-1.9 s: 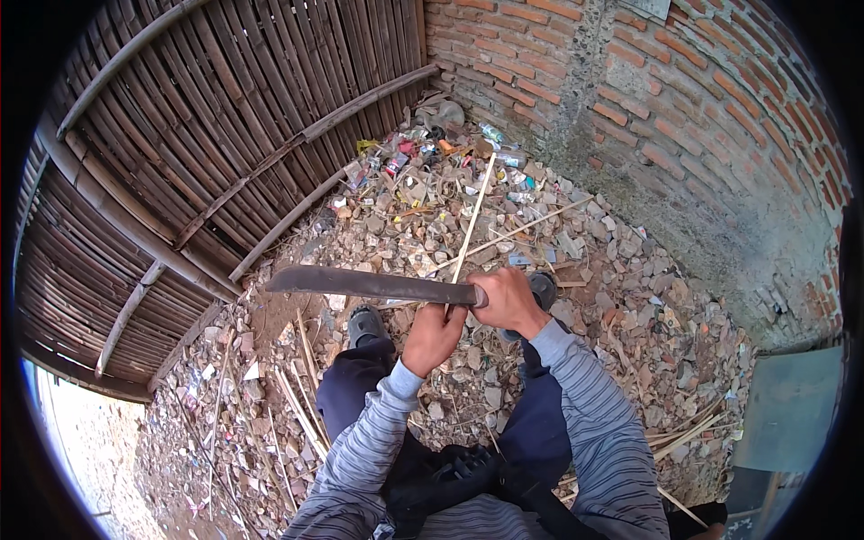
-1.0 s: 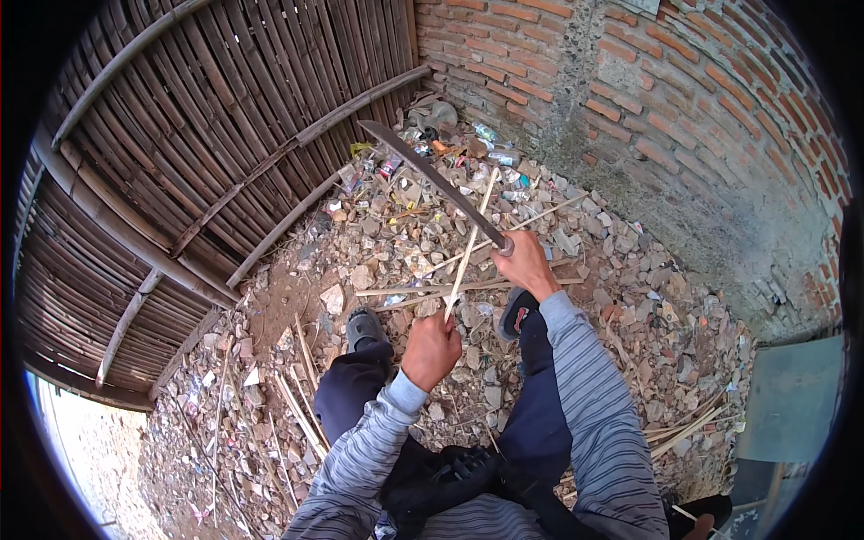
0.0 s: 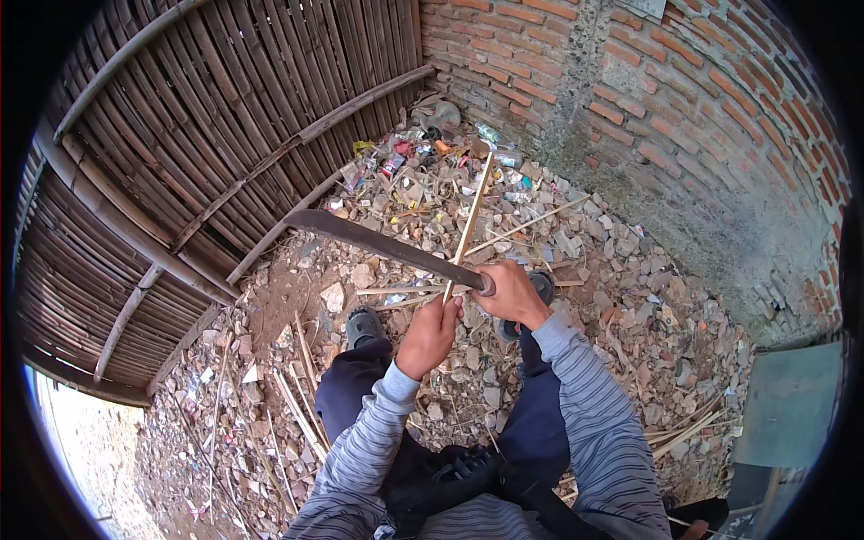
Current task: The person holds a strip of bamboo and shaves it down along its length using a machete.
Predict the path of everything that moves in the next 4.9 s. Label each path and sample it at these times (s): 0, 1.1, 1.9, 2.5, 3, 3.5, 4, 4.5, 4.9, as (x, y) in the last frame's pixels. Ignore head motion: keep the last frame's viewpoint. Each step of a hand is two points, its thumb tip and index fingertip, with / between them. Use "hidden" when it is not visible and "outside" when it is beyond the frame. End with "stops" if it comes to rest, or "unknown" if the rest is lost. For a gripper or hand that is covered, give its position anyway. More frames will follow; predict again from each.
machete with dark blade: (402, 252) (442, 215) (488, 187) (568, 196) (539, 202) (573, 205) (641, 231) (637, 208) (524, 178)
long flat bamboo strip: (450, 288) (456, 292) (452, 338) (441, 269) (95, 216) (263, 204) (483, 268) (494, 284) (480, 224)
left hand: (463, 300)/(461, 309) (464, 300)/(458, 305) (465, 326)/(454, 322) (444, 271)/(464, 291) unknown
right hand: (476, 290)/(477, 282) (490, 274)/(494, 265) (519, 247)/(526, 249) (546, 229)/(542, 240) (523, 237)/(518, 247) (542, 236)/(519, 238) (585, 237)/(573, 239) (603, 225)/(586, 224) (531, 253)/(542, 258)

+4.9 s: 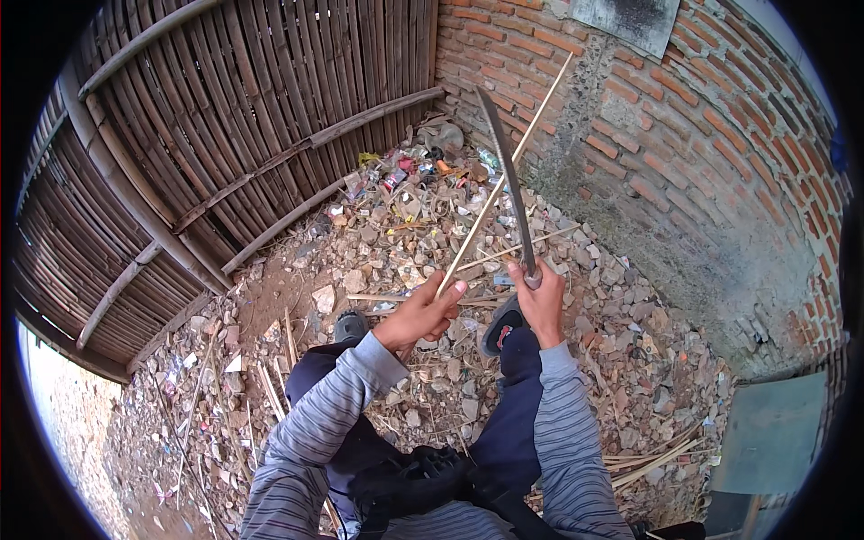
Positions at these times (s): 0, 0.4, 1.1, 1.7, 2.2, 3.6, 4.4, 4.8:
machete with dark blade: (516, 196) (407, 259) (434, 208) (429, 219) (434, 219) (397, 244) (546, 173) (568, 180)
long flat bamboo strip: (473, 232) (482, 255) (462, 244) (474, 241) (475, 244) (466, 238) (471, 249) (496, 250)
left hand: (467, 288)/(457, 294) (467, 326)/(442, 318) (448, 306)/(431, 308) (447, 290)/(437, 298) (444, 295)/(431, 299) (447, 301)/(440, 293) (433, 297)/(426, 301) (452, 304)/(446, 303)
right hand: (517, 264)/(527, 270) (479, 295)/(483, 281) (481, 262)/(484, 253) (484, 272)/(487, 257) (495, 262)/(498, 252) (447, 285)/(468, 274) (552, 221)/(546, 243) (524, 224)/(520, 227)

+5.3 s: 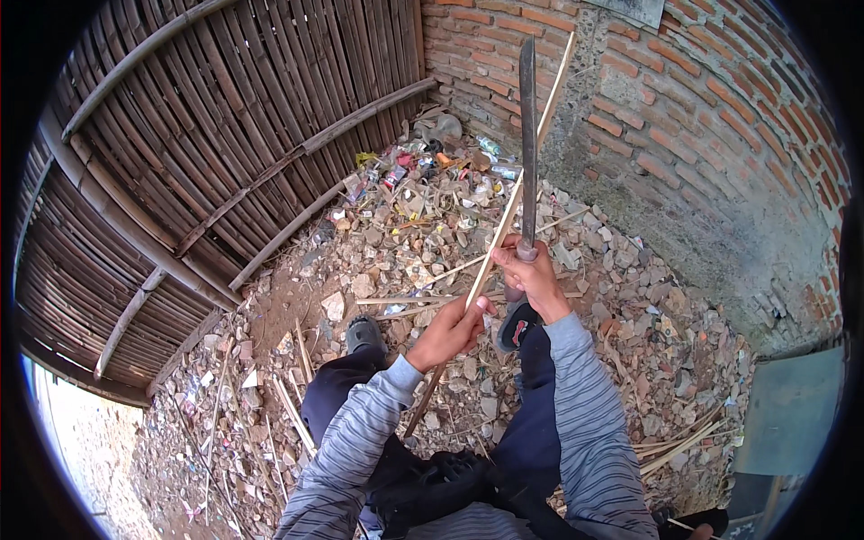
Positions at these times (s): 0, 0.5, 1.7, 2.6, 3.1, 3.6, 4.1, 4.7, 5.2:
machete with dark blade: (529, 169) (401, 244) (407, 245) (609, 198) (570, 155) (535, 159) (587, 169) (566, 162) (429, 215)
long flat bamboo strip: (498, 239) (473, 239) (466, 253) (474, 247) (487, 235) (485, 240) (483, 250) (473, 238) (460, 234)
left hand: (485, 303)/(491, 307) (462, 294)/(461, 295) (458, 294)/(449, 295) (458, 293)/(470, 312) (469, 291)/(477, 303) (467, 293)/(470, 303) (464, 297)/(465, 303) (456, 278)/(471, 300) (452, 279)/(455, 298)
right hand: (494, 253)/(495, 251) (478, 282)/(479, 270) (488, 276)/(481, 259) (580, 224)/(571, 223) (526, 219)/(524, 226) (508, 234)/(510, 237) (534, 232)/(538, 235) (567, 223)/(573, 215) (480, 264)/(496, 260)

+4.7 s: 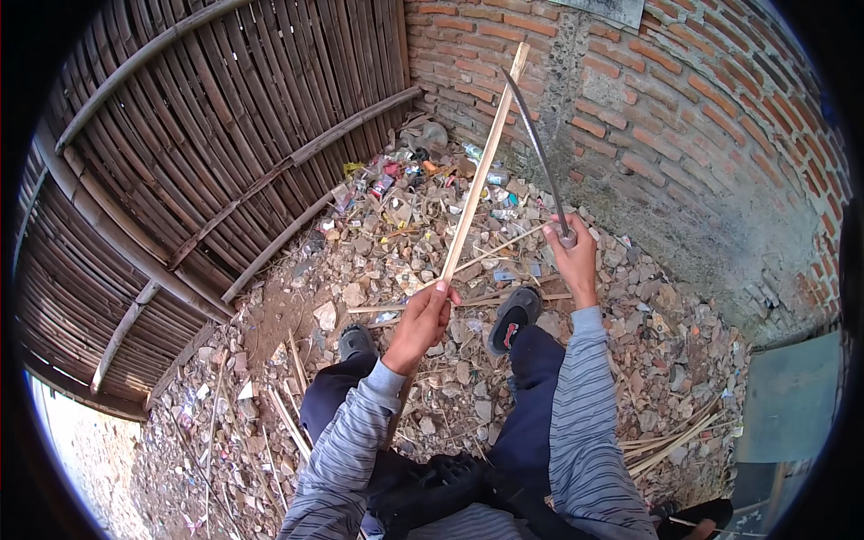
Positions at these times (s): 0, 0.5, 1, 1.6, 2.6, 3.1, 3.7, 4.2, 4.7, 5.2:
machete with dark blade: (547, 165) (414, 222) (389, 260) (405, 248) (523, 155) (426, 201) (381, 263) (391, 254) (536, 144) (506, 162)
long flat bamboo strip: (458, 243) (444, 239) (441, 254) (447, 258) (486, 216) (459, 227) (453, 245) (458, 248) (452, 237) (454, 236)
left hand: (442, 282)/(457, 303) (439, 283)/(442, 302) (448, 297)/(432, 305) (451, 292)/(435, 305) (463, 295)/(462, 304) (446, 280)/(454, 293) (454, 303)/(441, 305) (461, 310)/(445, 308) (456, 317)/(437, 319) (441, 276)/(451, 296)
right hand: (550, 225)/(556, 217) (465, 268)/(481, 264) (450, 292)/(467, 271) (464, 278)/(482, 256) (487, 238)/(485, 239) (468, 261)/(470, 252) (462, 285)/(459, 275) (475, 276)/(471, 260) (542, 218)/(542, 216) (520, 238)/(515, 234)

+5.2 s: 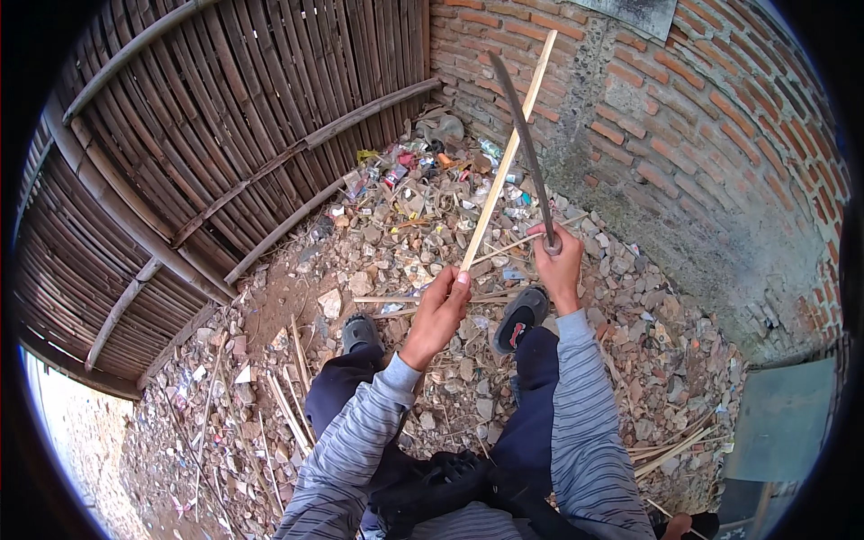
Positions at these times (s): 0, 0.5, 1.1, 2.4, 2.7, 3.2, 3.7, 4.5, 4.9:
machete with dark blade: (533, 162) (408, 235) (398, 257) (477, 195) (422, 256) (610, 187) (558, 156) (520, 171) (446, 190)
long flat bamboo strip: (479, 232) (477, 242) (468, 253) (478, 277) (470, 275) (473, 277) (482, 238) (474, 237) (456, 252)
left hand: (463, 273)/(471, 293) (466, 283)/(457, 289) (457, 296)/(449, 283) (476, 298)/(465, 300) (464, 299)/(456, 297) (472, 304)/(464, 302) (473, 285)/(490, 287) (476, 279)/(477, 276) (458, 276)/(456, 271)
right hand: (541, 239)/(536, 235) (487, 266)/(486, 260) (477, 279)/(475, 269) (525, 242)/(524, 233) (496, 265)/(496, 258) (576, 233)/(572, 233) (555, 215)/(534, 228) (478, 254)/(470, 251) (492, 253)/(500, 251)

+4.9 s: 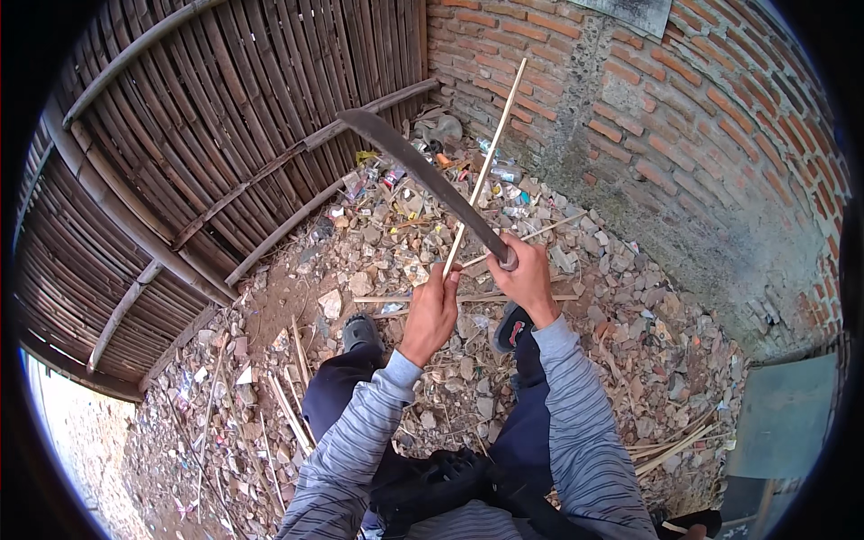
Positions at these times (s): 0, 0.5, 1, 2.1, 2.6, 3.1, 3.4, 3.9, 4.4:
machete with dark blade: (443, 189) (409, 229) (396, 247) (429, 230) (440, 192) (474, 155) (414, 227) (414, 241) (404, 258)
long flat bamboo strip: (454, 250) (456, 257) (449, 258) (457, 264) (450, 263) (452, 263) (446, 262) (449, 267) (454, 271)
left hand: (456, 274)/(454, 269) (456, 279)/(443, 283) (449, 279)/(438, 283) (456, 280)/(446, 281) (452, 281)/(442, 285) (454, 281)/(445, 291) (445, 279)/(441, 290) (448, 279)/(437, 295) (465, 295)/(449, 288)
right hand: (490, 251)/(497, 249) (478, 263)/(489, 260) (472, 272)/(482, 268) (505, 245)/(508, 233) (516, 220)/(520, 210) (529, 209)/(534, 200) (488, 256)/(494, 250) (489, 265)/(496, 261) (482, 270)/(492, 271)

